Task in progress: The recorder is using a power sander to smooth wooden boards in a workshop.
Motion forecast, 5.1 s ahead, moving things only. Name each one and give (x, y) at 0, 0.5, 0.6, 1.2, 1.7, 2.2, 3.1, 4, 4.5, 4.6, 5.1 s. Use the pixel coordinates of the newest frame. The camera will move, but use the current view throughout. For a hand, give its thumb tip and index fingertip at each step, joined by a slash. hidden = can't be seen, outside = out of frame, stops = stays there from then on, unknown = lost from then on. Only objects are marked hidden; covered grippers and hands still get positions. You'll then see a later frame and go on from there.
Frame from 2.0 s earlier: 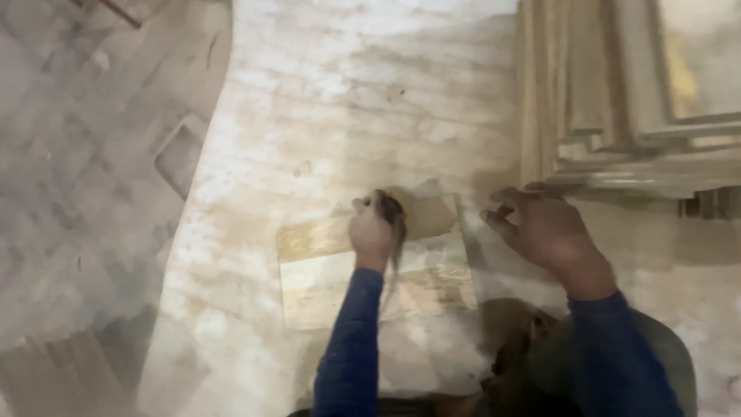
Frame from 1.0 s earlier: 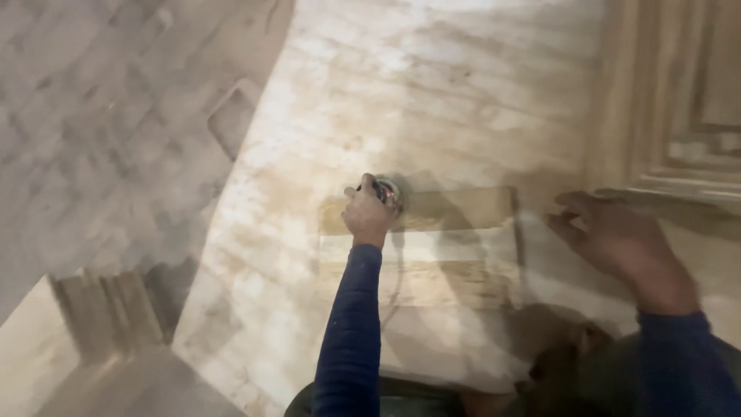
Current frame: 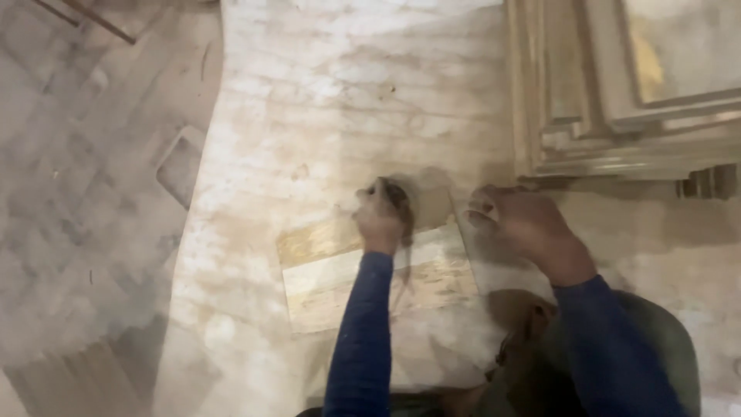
round yellow power sander: (393, 199) (457, 227) (463, 242) (460, 231) (388, 208) (296, 239) (300, 328) (370, 210) (414, 194) (393, 199) (283, 251)
left hand: (403, 201)/(380, 179) (466, 230)/(460, 201) (467, 248)/(466, 218) (470, 238)/(462, 206) (399, 212)/(377, 192) (305, 237)/(283, 227) (310, 332)/(283, 316) (375, 222)/(361, 198) (426, 193)/(410, 176) (406, 202)/(389, 183) (294, 248)/(275, 241)
right hand: (472, 216)/(481, 196) (477, 206)/(486, 193) (476, 205)/(480, 199) (472, 212)/(479, 206) (476, 219)/(479, 204) (476, 222)/(486, 205) (473, 237)/(481, 214) (462, 222)/(470, 203) (468, 210)/(476, 194) (471, 214)/(475, 196) (470, 224)/(480, 205)

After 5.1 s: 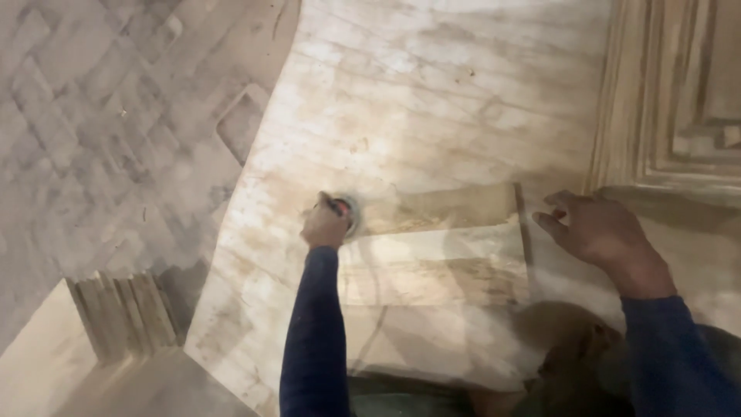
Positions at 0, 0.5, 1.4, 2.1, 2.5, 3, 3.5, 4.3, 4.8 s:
round yellow power sander: (339, 213) (403, 210) (427, 221) (367, 231) (498, 222) (444, 238) (344, 248) (534, 263) (406, 263)
left hand: (350, 212)/(333, 202) (411, 212)/(395, 196) (441, 222)/(424, 202) (378, 230)/(357, 215) (509, 225)/(502, 204) (449, 242)/(441, 222) (356, 245)/(334, 234) (544, 273)/(544, 243) (417, 270)/(400, 250)
right hand: (542, 219)/(555, 203) (536, 217)/(547, 202) (555, 193)/(561, 184) (545, 183)/(551, 179) (557, 183)/(560, 180) (554, 185)/(560, 179) (553, 187)/(558, 180) (565, 186)/(568, 183) (565, 188)/(565, 185)

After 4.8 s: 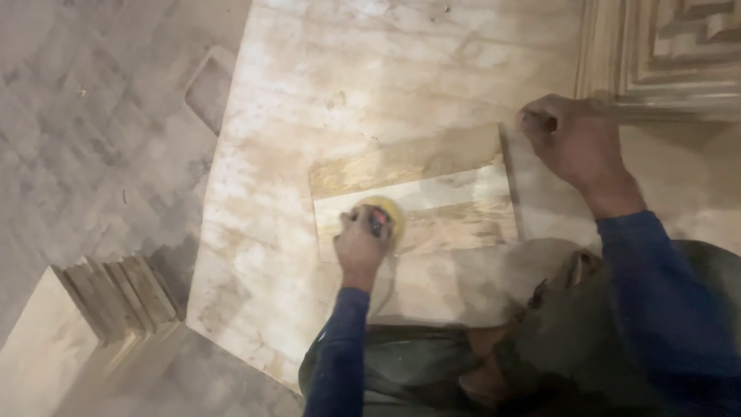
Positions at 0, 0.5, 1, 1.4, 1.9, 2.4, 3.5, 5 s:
round yellow power sander: (379, 222) (347, 219) (500, 207) (428, 235) (334, 248) (288, 286) (276, 309) (278, 307)
wooden board with white stripe and grooved back: (412, 195) (412, 195) (412, 195) (412, 195) (412, 195) (402, 186) (395, 200) (350, 214)
left hand: (390, 228)/(371, 210) (360, 220)/(339, 209) (507, 214)/(510, 188) (442, 249)/(438, 225) (345, 258)/(328, 239) (289, 274)/(256, 276) (283, 270)/(272, 275) (276, 276)/(273, 281)
right hand: (525, 118)/(525, 115) (512, 116)/(516, 113) (516, 115)/(519, 112) (514, 118)/(514, 113) (494, 135)/(496, 129) (422, 199)/(414, 162) (381, 180)/(386, 141) (380, 236)/(374, 216)

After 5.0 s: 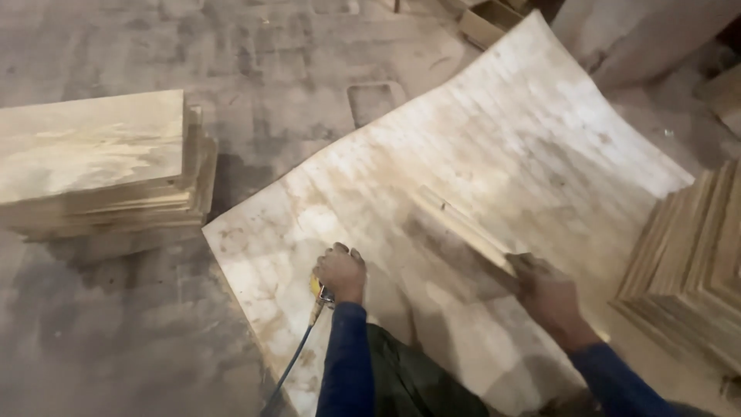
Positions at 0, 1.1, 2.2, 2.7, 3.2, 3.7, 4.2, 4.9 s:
round yellow power sander: (332, 278) (414, 270) (420, 249) (418, 264) (454, 241) (456, 246) (435, 240) (472, 235)
wooden board with white stripe and grooved back: (492, 249) (486, 277) (501, 284) stops
left hand: (355, 253)/(345, 254) (412, 271)/(404, 250) (429, 248)/(421, 238) (427, 268)/(421, 259) (462, 243)/(457, 231) (466, 248)/(459, 232) (442, 240)/(435, 226) (480, 237)/(474, 222)
right hand: (513, 278)/(513, 263) (478, 323)/(478, 305) (481, 331)/(486, 308) (482, 333)/(487, 310) (484, 331)/(489, 309) (486, 330)/(490, 308) (485, 328)/(487, 308) (493, 328)/(496, 305)

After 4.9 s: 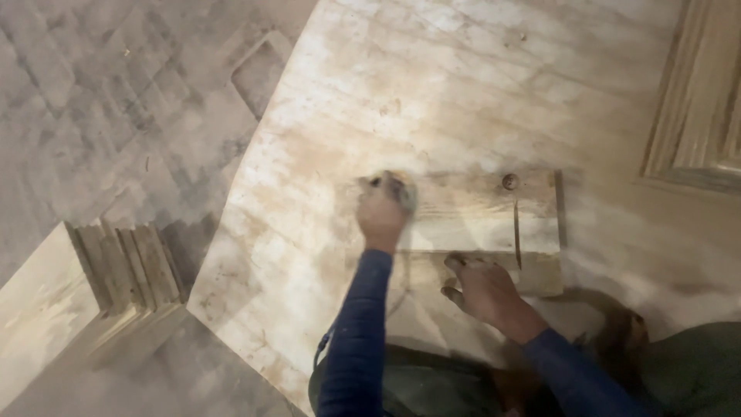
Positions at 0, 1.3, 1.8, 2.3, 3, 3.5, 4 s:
round yellow power sander: (394, 193) (395, 181) (544, 184) (513, 199) (448, 182) (556, 259) (357, 261)
left hand: (403, 190)/(390, 176) (402, 176)/(388, 166) (553, 191)/(558, 164) (532, 202)/(524, 184) (461, 179)/(444, 161) (568, 287)/(579, 257) (369, 268)/(357, 254)
right hand: (446, 292)/(447, 260) (430, 297)/(439, 268) (486, 363)/(495, 358) (474, 352)/(484, 350) (476, 357)/(483, 359) (475, 368)/(480, 357) (547, 256)/(565, 244)

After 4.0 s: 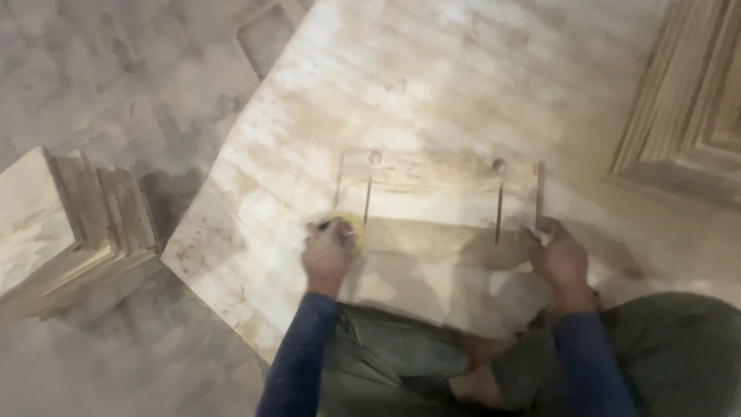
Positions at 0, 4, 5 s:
round yellow power sander: (340, 234) hidden (310, 273)
wooden board with yellow grain patch: (25, 222) hidden (454, 216)
right hand: (518, 238)/(535, 229) (533, 250)/(529, 234) (554, 238)/(568, 228)

